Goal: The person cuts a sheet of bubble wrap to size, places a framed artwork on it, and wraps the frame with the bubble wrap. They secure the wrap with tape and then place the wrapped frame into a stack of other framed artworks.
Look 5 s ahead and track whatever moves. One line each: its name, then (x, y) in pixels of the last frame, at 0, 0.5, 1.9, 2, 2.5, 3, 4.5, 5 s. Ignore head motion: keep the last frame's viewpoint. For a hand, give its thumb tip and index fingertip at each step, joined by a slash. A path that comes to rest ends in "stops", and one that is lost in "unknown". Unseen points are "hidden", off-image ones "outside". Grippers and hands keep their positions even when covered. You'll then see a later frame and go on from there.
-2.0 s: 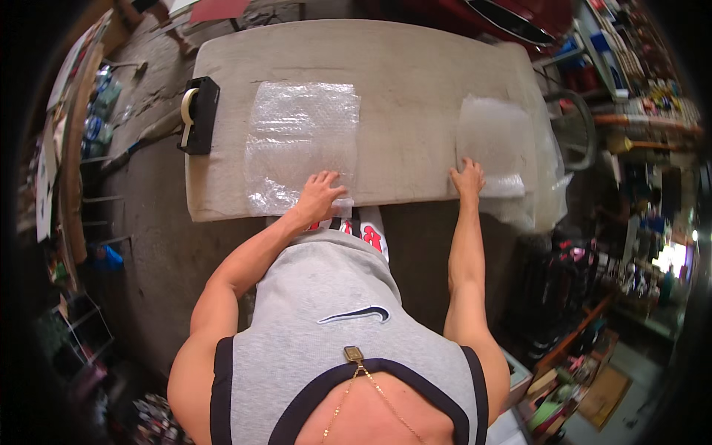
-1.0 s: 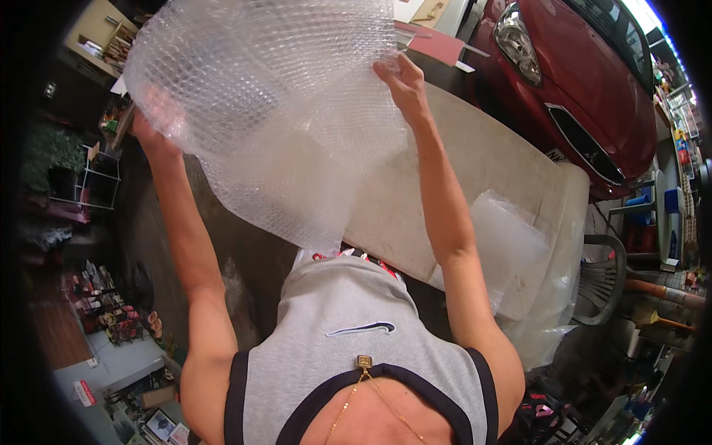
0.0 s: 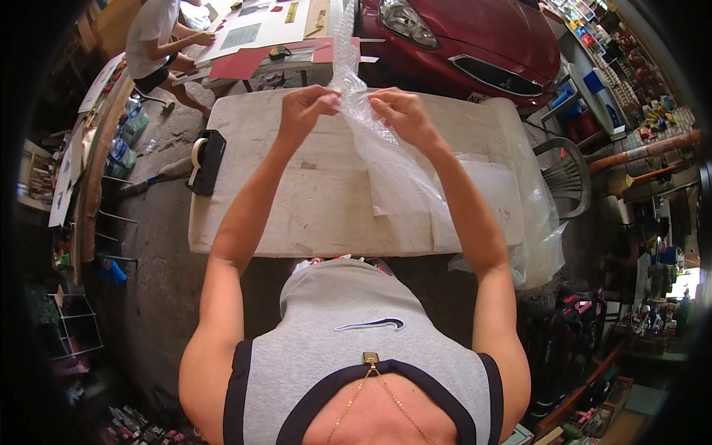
large clear bubble wrap sheet: (373, 133) (353, 116) (338, 180) (337, 179) (322, 193) (334, 189) (345, 171) (345, 171)
folded bubble wrap bundle: (484, 200) (484, 200) (484, 200) (484, 200) (484, 200) (484, 200) (539, 198) (580, 189)
left hand: (334, 99)/(338, 95) (241, 125)/(243, 115) (289, 196)/(295, 194) (281, 215)/(292, 209) (271, 269)/(280, 253) (289, 278)/(278, 257) (303, 196)/(281, 196) (280, 197)/(281, 200)
right hand: (369, 104)/(367, 99) (472, 118)/(470, 110) (399, 176)/(406, 158) (393, 172)/(400, 151) (401, 125)/(400, 130) (439, 123)/(445, 112) (571, 176)/(572, 171) (560, 201)/(562, 198)

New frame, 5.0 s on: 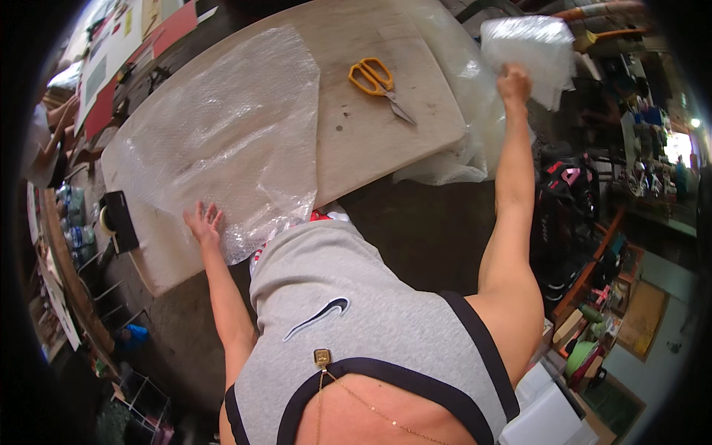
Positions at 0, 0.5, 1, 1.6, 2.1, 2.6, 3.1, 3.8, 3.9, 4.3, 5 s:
large clear bubble wrap sheet: (234, 139) (230, 156) (228, 152) (234, 156) (238, 155) (241, 156) (243, 157) (235, 149) stops
folded bubble wrap bundle: (528, 53) (472, 70) stops
left hand: (183, 210)/(192, 206) (165, 245)/(183, 233) (188, 235)/(165, 239) (176, 241)/(165, 244) (169, 221)/(152, 229) (166, 220)/(151, 230) (153, 214)/(150, 222) (164, 219)/(150, 217) (166, 218)/(155, 214) (162, 209)/(153, 206) (135, 230)/(120, 246)
right hand: (504, 73)/(505, 69) (320, 116)/(326, 95) (310, 146)/(293, 144) (384, 113)/(377, 113) (324, 118)/(316, 108) (397, 186)/(390, 180) (356, 97)/(365, 96) (189, 213)/(180, 204) (167, 189)/(162, 178) (160, 141)/(158, 121) (197, 279)/(183, 267)

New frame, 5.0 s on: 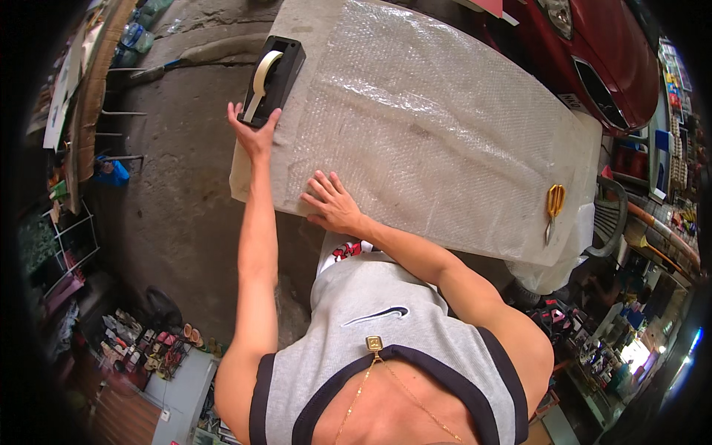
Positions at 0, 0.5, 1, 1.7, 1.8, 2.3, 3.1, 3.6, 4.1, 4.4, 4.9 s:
large clear bubble wrap sheet: (428, 133) (428, 133) (428, 133) (428, 133) (428, 133) (429, 126) (455, 144) (470, 147) (483, 152) (498, 173) (498, 173)
black tape dispenser: (271, 81) (292, 97) (306, 102) stops
yellow-handled scissors: (553, 210) (553, 210) (553, 210) (543, 233) (546, 235) (542, 237) (526, 246) (527, 241) stops
left hand: (280, 110)/(234, 105) (294, 123)/(260, 125) (331, 192)/(295, 189) (518, 197)/(529, 192) (521, 189)/(531, 188) (532, 159)/(533, 159) (520, 199)/(525, 202) (522, 200)/(524, 204) (524, 200)/(525, 204) (539, 195)/(540, 190) (501, 241)/(512, 231)
right hand: (310, 219)/(303, 196) (307, 218)/(300, 196) (512, 196)/(516, 193) (526, 236)/(530, 226) (526, 240)/(530, 233) (528, 249)/(530, 248) (512, 260)/(515, 256) (511, 252)/(517, 249) (513, 246)/(513, 250) stops

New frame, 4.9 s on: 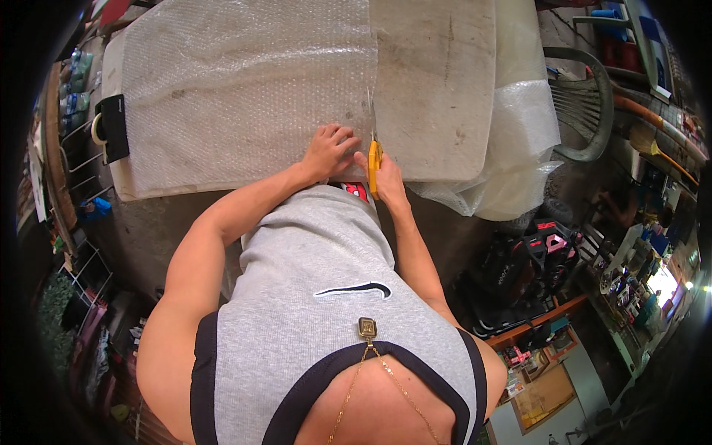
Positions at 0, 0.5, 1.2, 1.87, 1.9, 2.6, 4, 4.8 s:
large clear bubble wrap sheet: (250, 89) (250, 89) (246, 71) (244, 74) (244, 74) (245, 69) (246, 69) (250, 76)
yellow-handled scissors: (374, 145) (376, 150) (372, 148) (369, 144) (369, 144) (369, 130) (372, 121) (374, 113)
left hand: (350, 157)/(359, 140) (369, 75)/(380, 69) (369, 90)/(372, 94) (379, 92)/(378, 93) (379, 92)/(378, 93) (375, 85)/(379, 86) (374, 88)/(382, 85) (378, 90)/(386, 87)
right hand: (358, 155)/(374, 165) (356, 163)/(378, 166) (348, 163)/(380, 161) (347, 156)/(372, 163) (347, 156)/(372, 163) (351, 140)/(373, 148) (355, 128)/(368, 145) (359, 114)/(370, 136)

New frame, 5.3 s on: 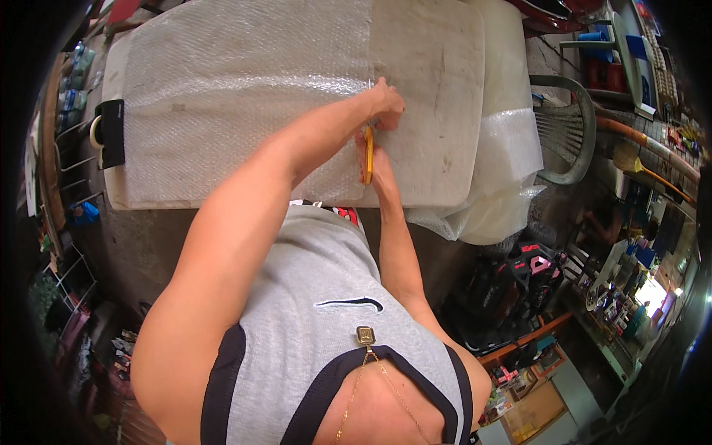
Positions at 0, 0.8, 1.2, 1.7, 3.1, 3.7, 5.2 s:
yellow-handled scissors: (368, 137) (374, 149) (374, 146) (377, 142) (427, 124) (427, 144) hidden
small bubble wrap scrap: hidden hidden hidden hidden (249, 156) (227, 247) (125, 318)
left hand: (374, 125)/(383, 118) (405, 121)/(405, 110) (408, 118)/(405, 107) (408, 121)/(405, 114) (242, 124)/(244, 122) (223, 223)/(228, 228) (126, 318)/(122, 313)
right hand: (355, 135)/(359, 157) (375, 130)/(364, 140) (377, 123)/(364, 121) (381, 118)/(367, 118) (416, 131)/(437, 132) (362, 193)/(362, 190) (121, 317)/(122, 317)

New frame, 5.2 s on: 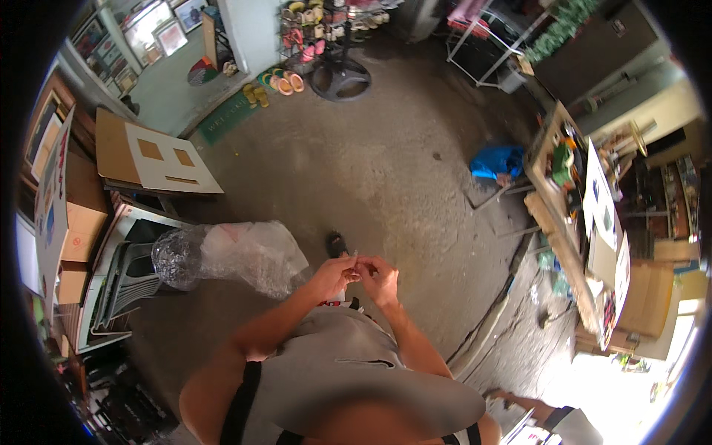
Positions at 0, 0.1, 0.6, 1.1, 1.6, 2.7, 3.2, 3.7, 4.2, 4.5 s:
small bubble wrap scrap: (355, 258) (350, 227) (296, 108) hidden hidden hidden hidden hidden hidden hidden
black picture frame with brown backing: (209, 40) (209, 40) (209, 40) (209, 40) (209, 40) (209, 40) (213, 39) (203, 42) (177, 52) (166, 59)
left hand: (353, 255)/(363, 261) (345, 227)/(353, 231) (292, 110)/(296, 112) (220, 62)/(220, 63) (180, 38)/(178, 35) (152, 47)/(151, 50) (142, 49)/(141, 52) (157, 34)/(157, 37) (160, 39)/(156, 45) (173, 32)/(169, 37)
right hand: (362, 263)/(362, 257) (355, 230)/(354, 223) (300, 104)/(298, 102) (222, 50)/(220, 51) (182, 37)/(180, 42) (184, 29)/(187, 30) (204, 42)/(213, 42) (194, 43)/(200, 47) (170, 53)/(169, 58) (159, 57)/(158, 64)

